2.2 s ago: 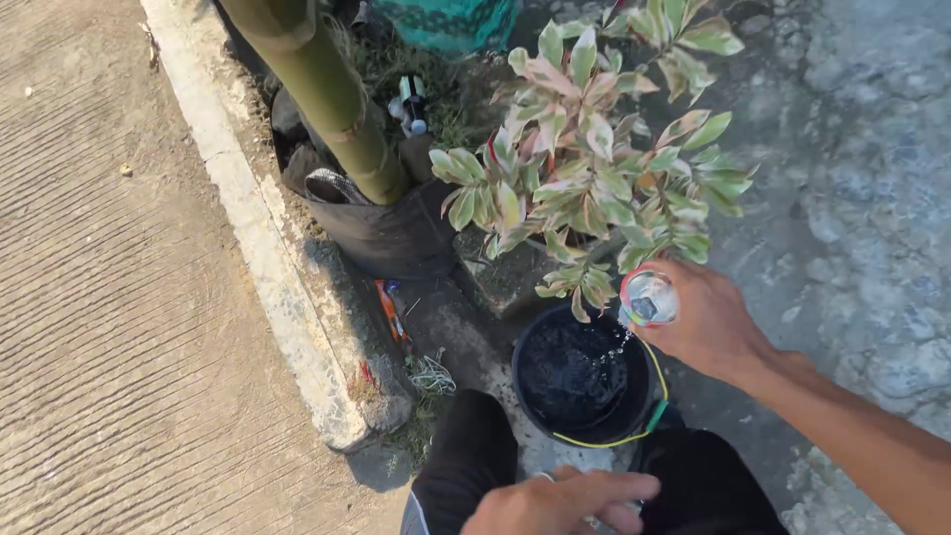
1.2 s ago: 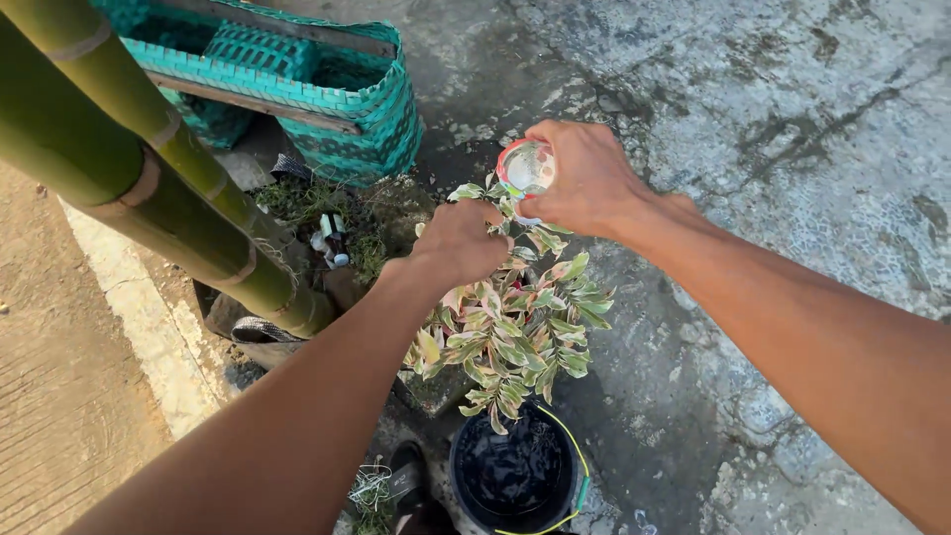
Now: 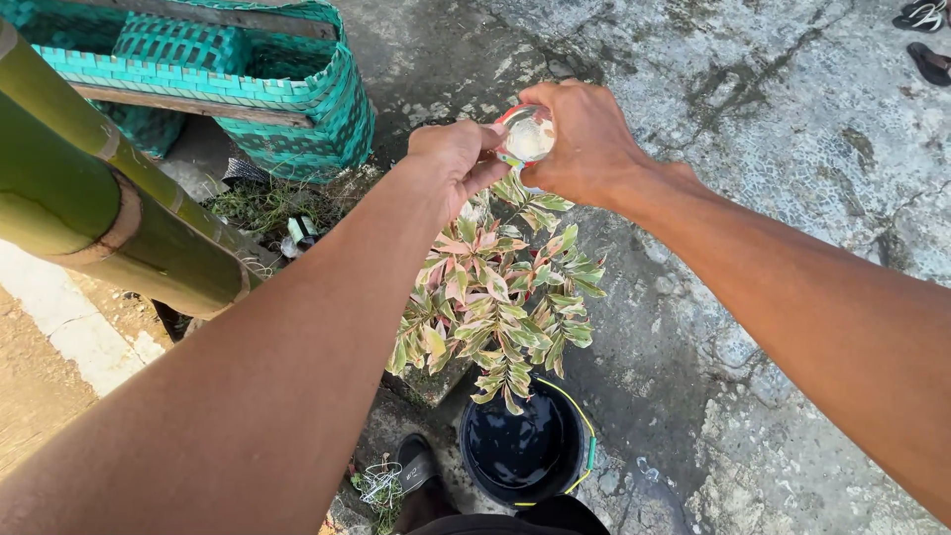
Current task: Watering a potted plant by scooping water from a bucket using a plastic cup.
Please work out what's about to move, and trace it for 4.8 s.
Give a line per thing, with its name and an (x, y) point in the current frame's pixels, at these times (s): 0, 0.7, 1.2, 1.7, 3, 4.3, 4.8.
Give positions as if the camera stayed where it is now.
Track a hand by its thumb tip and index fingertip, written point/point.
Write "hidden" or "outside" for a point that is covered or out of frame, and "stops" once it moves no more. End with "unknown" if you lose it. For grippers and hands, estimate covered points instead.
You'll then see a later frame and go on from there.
clear plastic cup with red rim: (525, 137) (511, 130) (504, 163) (455, 206) (539, 137) (543, 154) (558, 218)
left hand: (500, 130)/(502, 140) (464, 106)/(470, 120) (451, 158)/(458, 164) (391, 224)/(400, 223) (480, 147)/(491, 146) (388, 214)/(392, 214) (373, 334)/(361, 336)
right hand: (527, 177)/(528, 96) (495, 172)/(525, 112) (496, 211)/(517, 142) (462, 247)/(469, 177) (540, 186)/(551, 115) (541, 203)/(558, 127) (555, 264)/(574, 194)

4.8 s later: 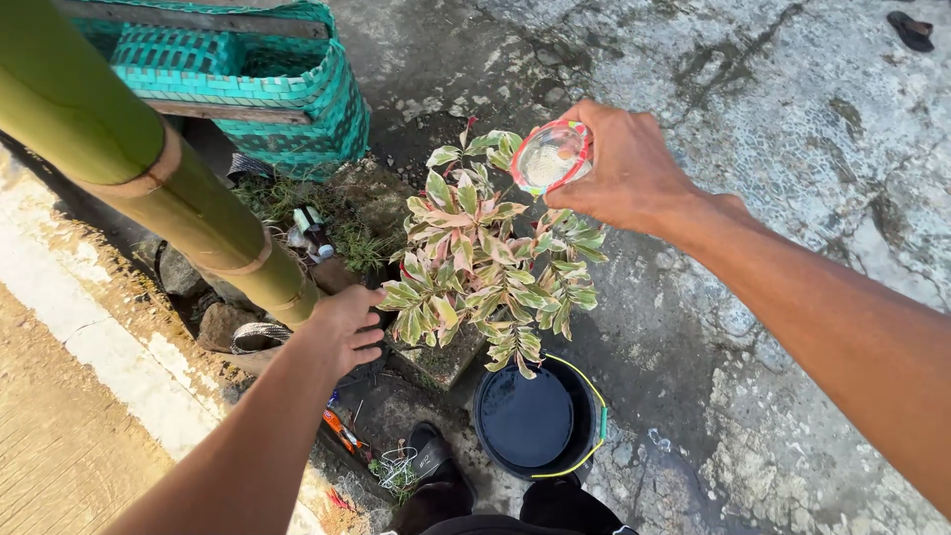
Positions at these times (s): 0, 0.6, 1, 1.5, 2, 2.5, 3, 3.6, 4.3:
clear plastic cup with red rim: (553, 160) (545, 201) (557, 196) (588, 168) (648, 129) (636, 104) (582, 61) (532, 38) (446, 79)
left hand: (383, 296)/(370, 303) (488, 293)/(476, 298) (476, 275)/(474, 278) (462, 286)/(456, 288) (461, 301)/(458, 305) (428, 332)/(427, 330) (372, 310)/(377, 309) (389, 319)/(391, 321) (388, 325)/(390, 330)
right hand: (552, 201)/(565, 140) (543, 239)/(555, 180) (555, 233)/(559, 178) (585, 212)/(595, 146) (645, 169)/(666, 109) (635, 140)/(652, 88) (579, 96)/(597, 45) (529, 71)/(545, 17) (455, 112)/(458, 64)

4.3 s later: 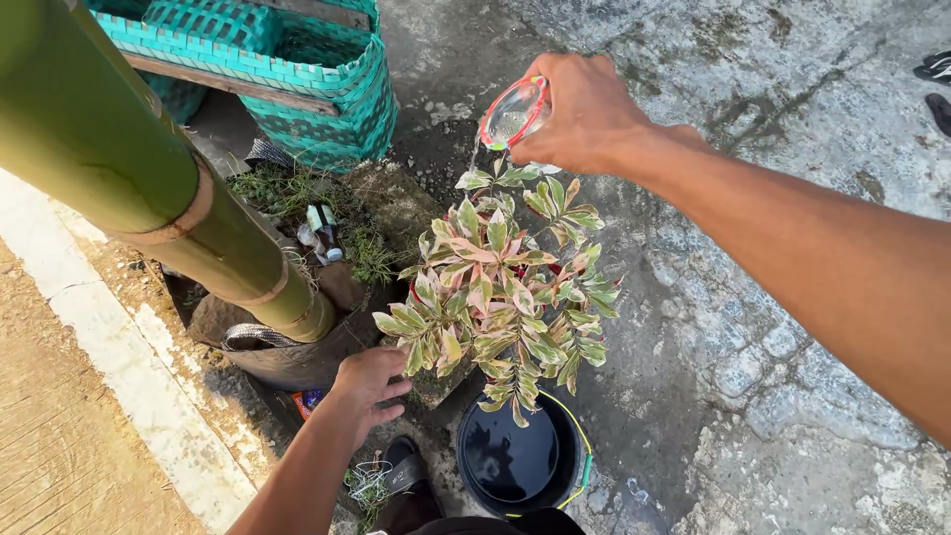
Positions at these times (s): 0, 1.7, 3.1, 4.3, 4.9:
clear plastic cup with red rim: (517, 114) (588, 232) (585, 270) (591, 255) (593, 242)
left hand: (405, 351)/(404, 353) (311, 527)/(314, 528) (497, 332)/(497, 334) (457, 349)/(450, 364) (495, 276)/(499, 279)
right hand: (520, 152)/(531, 99) (584, 274)/(605, 218) (591, 308)/(610, 253) (594, 293)/(593, 237) (587, 279)/(600, 223)

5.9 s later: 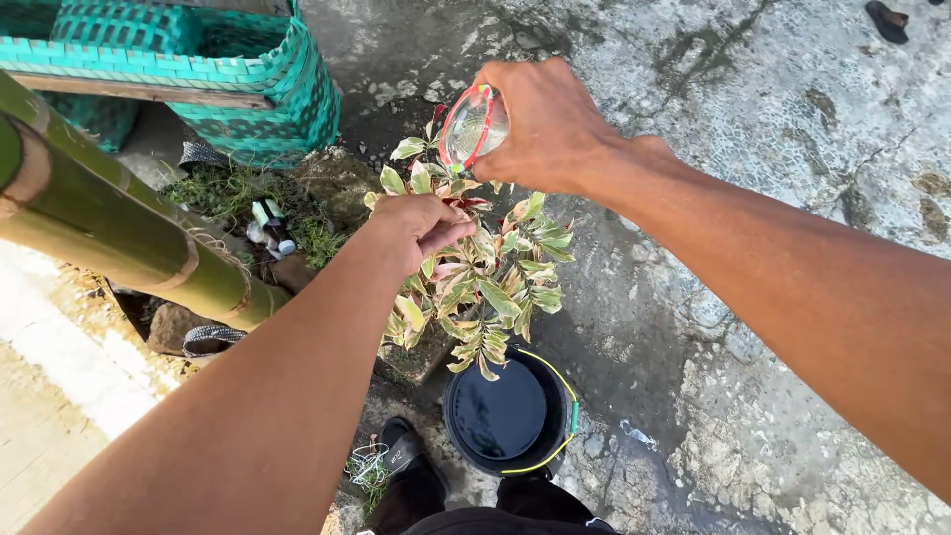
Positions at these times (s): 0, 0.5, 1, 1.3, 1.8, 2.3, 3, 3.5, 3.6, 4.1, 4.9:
clear plastic cup with red rim: (474, 128) (484, 93) (490, 77) (486, 79) (483, 81) (446, 86) (446, 101) (501, 86) (512, 75) (517, 87) (562, 370)
left hand: (457, 216)/(457, 212) (442, 191)/(437, 196) (420, 214)/(411, 224) (445, 216)/(443, 223) (433, 211)/(432, 214) (404, 176)/(411, 185) (371, 190)/(382, 197) (384, 214)/(390, 220) (385, 215)/(393, 221) (395, 223)/(396, 227) (442, 349)/(425, 343)
right hand: (485, 169)/(487, 108) (491, 134)/(491, 70) (493, 119)/(490, 53) (491, 121)/(490, 54) (487, 121)/(486, 61) (453, 121)/(450, 61) (453, 138)/(460, 95) (509, 118)/(496, 69) (521, 110)/(509, 52) (526, 123)/(514, 55) (554, 399)/(578, 371)

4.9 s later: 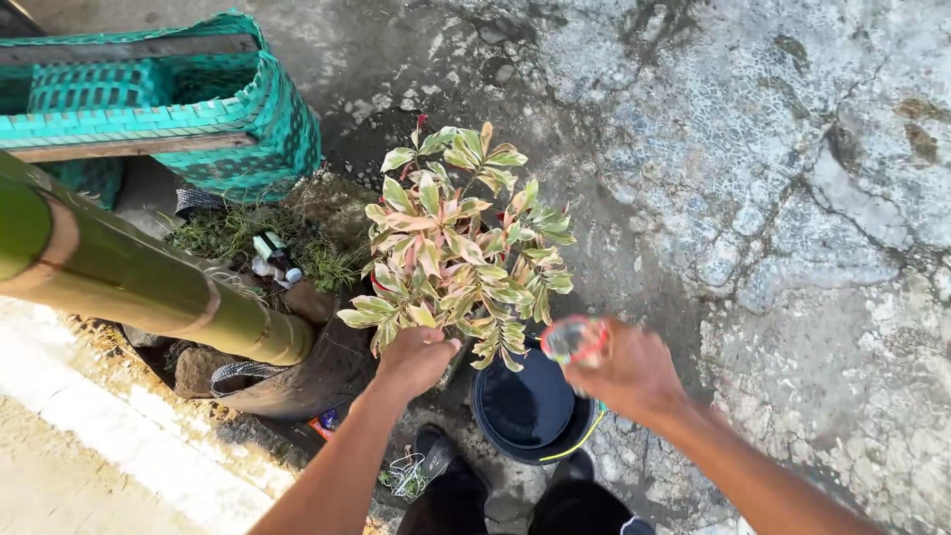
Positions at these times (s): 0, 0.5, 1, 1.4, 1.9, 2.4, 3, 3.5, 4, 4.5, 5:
clear plastic cup with red rim: (575, 342) (608, 393) (569, 396) (538, 388) (515, 360) (523, 366) (567, 328) (625, 183) outside outside outside
left hand: (455, 344)/(438, 341) (516, 388)/(494, 382) (521, 447)/(506, 439) (494, 422)/(489, 409) (515, 395)/(512, 380) (521, 399)/(515, 376) (555, 371)/(530, 320) (600, 272)/(574, 190) (345, 193)/(349, 182) (348, 209)/(344, 217) (342, 128)/(348, 135)
right hand: (572, 370)/(591, 340) (609, 427)/(622, 393) (571, 424)/(582, 393) (537, 408)/(549, 381) (515, 369)/(525, 360) (523, 378)/(535, 370) (555, 348)/(579, 325) (590, 227)/(631, 165) (516, 20)/outside outside outside

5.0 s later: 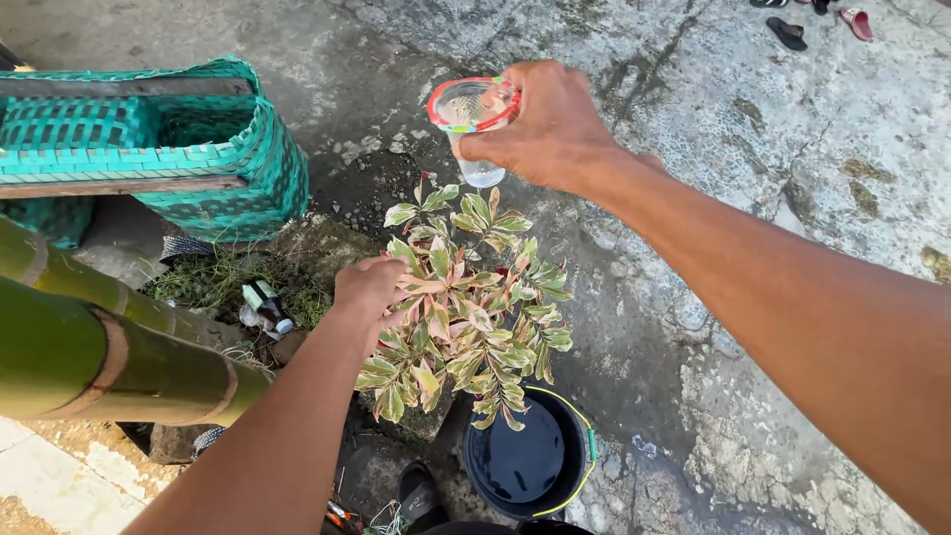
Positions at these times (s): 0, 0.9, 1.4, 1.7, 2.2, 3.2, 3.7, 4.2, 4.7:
clear plastic cup with red rim: (475, 122) (409, 132) (420, 145) (432, 163) (434, 185) (459, 196) (443, 204) (418, 182) (416, 171)
left hand: (402, 268)/(401, 265) (387, 195)/(396, 193) (397, 211)/(393, 219) (392, 233)/(385, 243) (385, 216)/(392, 232) (325, 390)/(313, 410) (390, 365)/(388, 369) (425, 340)/(427, 342) (443, 297)/(448, 298)
right hand: (465, 149)/(506, 121) (402, 163)/(439, 128) (412, 179)/(451, 145) (422, 198)/(462, 164) (429, 223)/(464, 184) (454, 234)/(485, 189) (444, 246)/(478, 189) (418, 224)/(449, 163) (418, 208)/(449, 165)

